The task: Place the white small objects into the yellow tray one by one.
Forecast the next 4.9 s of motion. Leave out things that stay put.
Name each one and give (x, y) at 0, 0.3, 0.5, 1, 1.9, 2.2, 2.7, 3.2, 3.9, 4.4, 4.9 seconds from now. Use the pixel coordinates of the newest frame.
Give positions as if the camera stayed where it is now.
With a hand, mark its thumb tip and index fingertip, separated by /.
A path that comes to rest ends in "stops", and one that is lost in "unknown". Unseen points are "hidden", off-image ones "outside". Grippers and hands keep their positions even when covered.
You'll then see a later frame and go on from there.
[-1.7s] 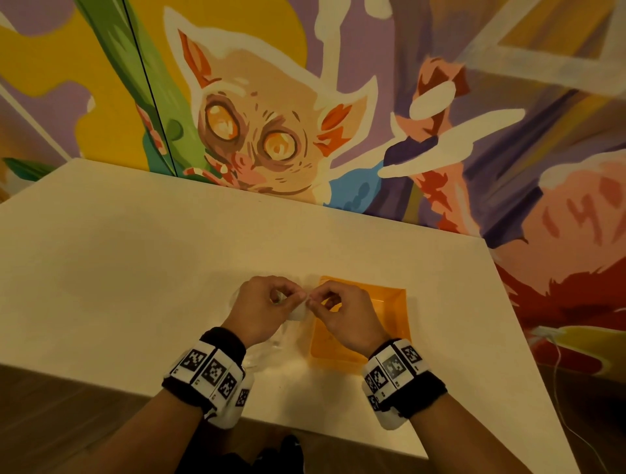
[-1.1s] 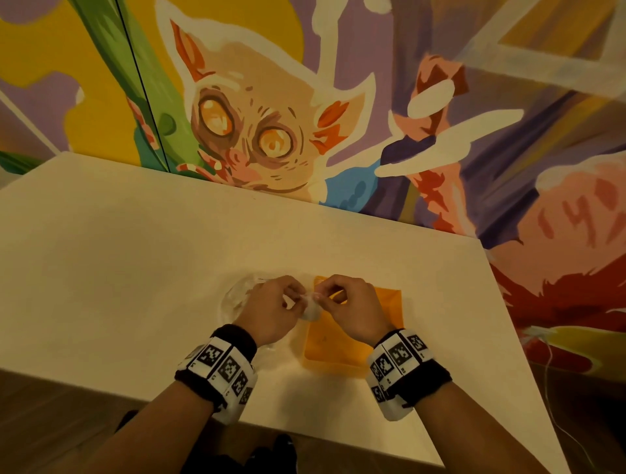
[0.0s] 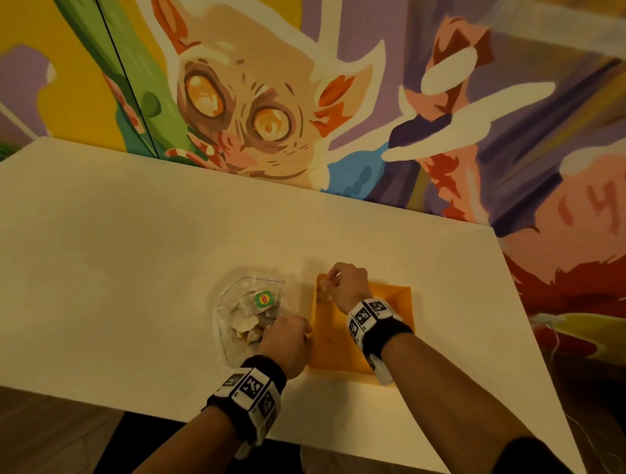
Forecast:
small white tea bag: hidden hidden hidden hidden hidden hidden hidden (241, 306) (252, 311) (276, 296) (285, 295)
left hand: (307, 331)/(310, 323) (310, 332)/(309, 324) (308, 332)/(310, 324) (307, 331)/(310, 324) (264, 342)/(259, 297) (252, 321)/(253, 315) (257, 292)/(248, 305) (237, 292)/(256, 291) (237, 292)/(242, 297) (246, 300)/(251, 299) (273, 294)/(269, 297)
right hand: (328, 281)/(328, 281) (325, 283)/(337, 291) (323, 289)/(341, 296) (335, 287)/(341, 288) (328, 307)/(330, 317) (336, 322)/(337, 330) (318, 333)/(316, 341) (228, 322)/(246, 289) (243, 313)/(240, 303) (267, 291)/(266, 289) (285, 293)/(286, 285)

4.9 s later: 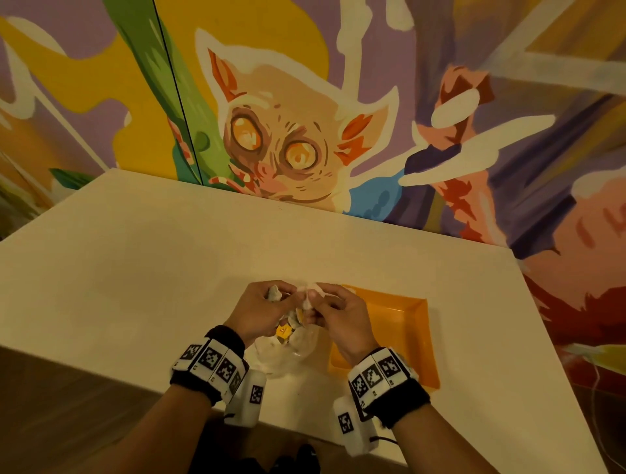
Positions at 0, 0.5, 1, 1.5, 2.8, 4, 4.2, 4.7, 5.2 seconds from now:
small white tea bag: (311, 294) (316, 297) (315, 297) (315, 302) (296, 283) (322, 288) (326, 288) (354, 297) (346, 301)
small white tea bag: (274, 293) (279, 292) (286, 284) (288, 270) (265, 274) (295, 270) (297, 272) (289, 265) (284, 268)
left hand: (301, 292)/(297, 296) (309, 294)/(308, 282) (312, 285)/(312, 288) (307, 269)/(315, 269) (288, 266)/(296, 269) (319, 271)/(319, 276) (320, 272)/(322, 275) (309, 266)/(319, 269) (304, 269)/(314, 272)
right hand: (311, 292)/(312, 286) (318, 288)/(318, 284) (317, 290)/(318, 291) (312, 300)/(317, 298) (295, 284)/(298, 277) (324, 288)/(321, 287) (327, 287)/(324, 289) (363, 301)/(357, 298) (354, 300)/(352, 306)

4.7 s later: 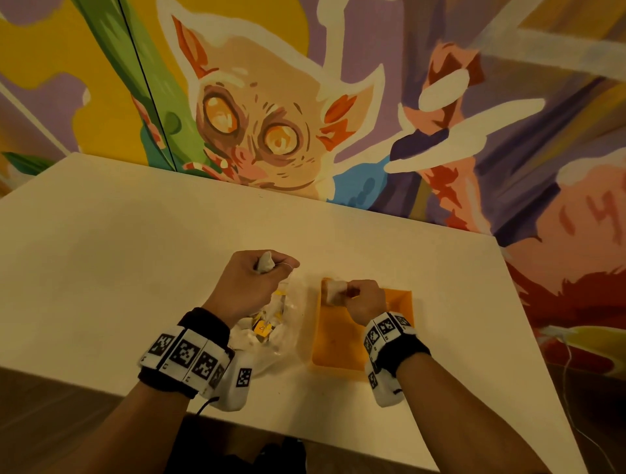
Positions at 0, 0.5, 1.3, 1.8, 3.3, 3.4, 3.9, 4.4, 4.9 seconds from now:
small white tea bag: hidden hidden hidden (322, 297) (311, 280) (313, 274) (306, 291) (303, 300) (303, 306)
small white tea bag: (265, 262) (260, 265) (255, 245) (231, 264) (274, 287) (282, 295) (283, 283) (274, 275) (273, 276)
left hand: (287, 263)/(298, 266) (282, 266)/(292, 269) (275, 249)/(287, 251) (256, 269)/(260, 273) (295, 283)/(300, 298) (306, 294)/(307, 306) (297, 287)/(295, 290) (308, 285)/(299, 281) (302, 282)/(300, 284)
right hand: (346, 295)/(340, 292) (338, 294)/(336, 300) (262, 316)/(254, 310) (315, 270)/(303, 280) (318, 262)/(315, 260) (324, 256)/(321, 255) (314, 276)/(316, 273) (304, 292)/(305, 278) (301, 312)/(305, 285)

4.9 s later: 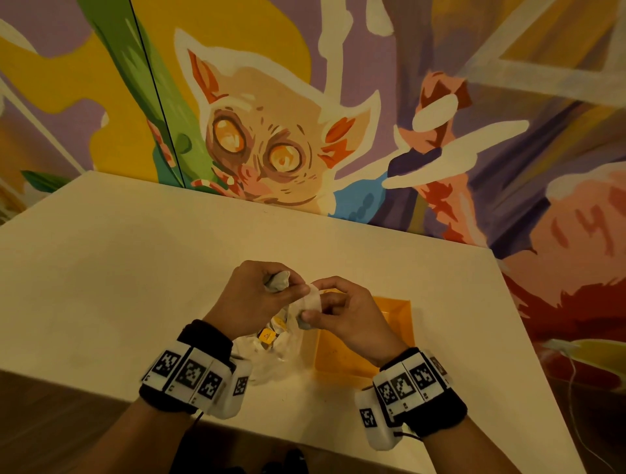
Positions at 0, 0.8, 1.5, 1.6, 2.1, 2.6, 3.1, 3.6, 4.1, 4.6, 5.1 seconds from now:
small white tea bag: (307, 307) (344, 300) (332, 301) (333, 301) (333, 301) (334, 301) (332, 306) stops
small white tea bag: (279, 281) (298, 314) (313, 342) (313, 343) (315, 342) (316, 342) (312, 338) (293, 339) (311, 338) (307, 336) (308, 345)
left hand: (305, 288)/(304, 289) (313, 317)/(294, 325) (314, 349)/(302, 352) (315, 349)/(303, 353) (310, 350)/(306, 355) (309, 350)/(305, 356) (318, 338)/(312, 328) (316, 346)/(313, 332) (303, 325)/(309, 322) (307, 333)/(305, 332) (304, 332)/(308, 333)
right hand: (304, 315)/(308, 291) (341, 303)/(343, 300) (328, 301)/(329, 304) (328, 301)/(330, 305) (329, 308)/(342, 318) (334, 301)/(348, 306) (333, 299)/(344, 308) (300, 334)/(301, 326) (320, 336)/(320, 325) (320, 343)/(323, 338) (314, 332)/(315, 330)

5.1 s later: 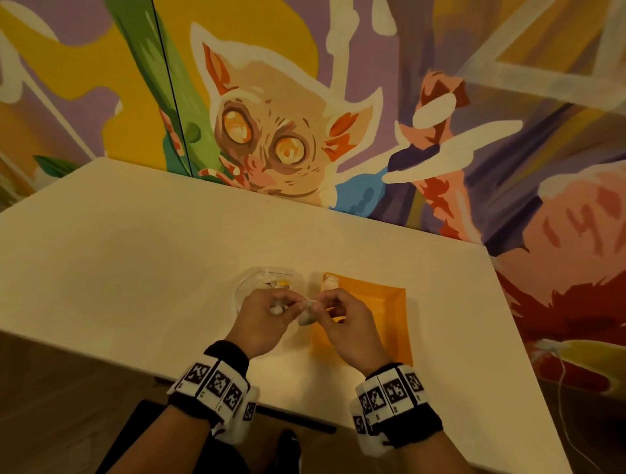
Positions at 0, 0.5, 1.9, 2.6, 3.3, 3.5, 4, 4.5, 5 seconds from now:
small white tea bag: (307, 313) (334, 292) (330, 290) (329, 290) (330, 286) (330, 286) (330, 286) hidden hidden
small white tea bag: hidden hidden hidden hidden (288, 314) (305, 298) (316, 307) (320, 296) (318, 286)
small white tea bag: hidden hidden hidden hidden (276, 335) (277, 322) (279, 291) (290, 285) (297, 272)
left hand: (303, 304)/(307, 304) (303, 306)/(305, 308) (310, 335)/(309, 330) (301, 294)/(307, 304) (284, 288)/(300, 302) (301, 304)/(303, 303) (296, 287)/(299, 291) (310, 283)/(310, 284) (311, 271)/(316, 272)
right hand: (313, 303)/(313, 301) (339, 291)/(340, 292) (333, 291)/(342, 289) (327, 294)/(333, 293) (299, 304)/(303, 305) (313, 298)/(317, 297) (306, 310)/(310, 297) (318, 294)/(325, 282) (316, 280)/(318, 280)

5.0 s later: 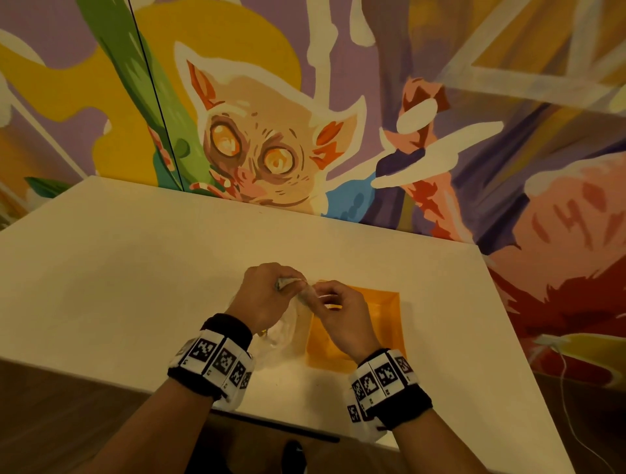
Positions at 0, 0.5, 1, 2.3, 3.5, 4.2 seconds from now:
small white tea bag: (308, 295) (313, 294) (335, 298) (326, 293) (325, 292) hidden
small white tea bag: (287, 282) (290, 283) (300, 321) (304, 334) (285, 316) (314, 311)
left hand: (300, 281)/(305, 282) (305, 282)/(309, 282) (307, 320)/(309, 329) (304, 336)/(308, 340) (302, 326)/(299, 307) (295, 314)/(293, 300)
right hand: (306, 289)/(308, 290) (305, 292)/(304, 297) (342, 305)/(338, 307) (326, 295)/(334, 302) (290, 315)/(297, 314) (309, 295)/(307, 292)

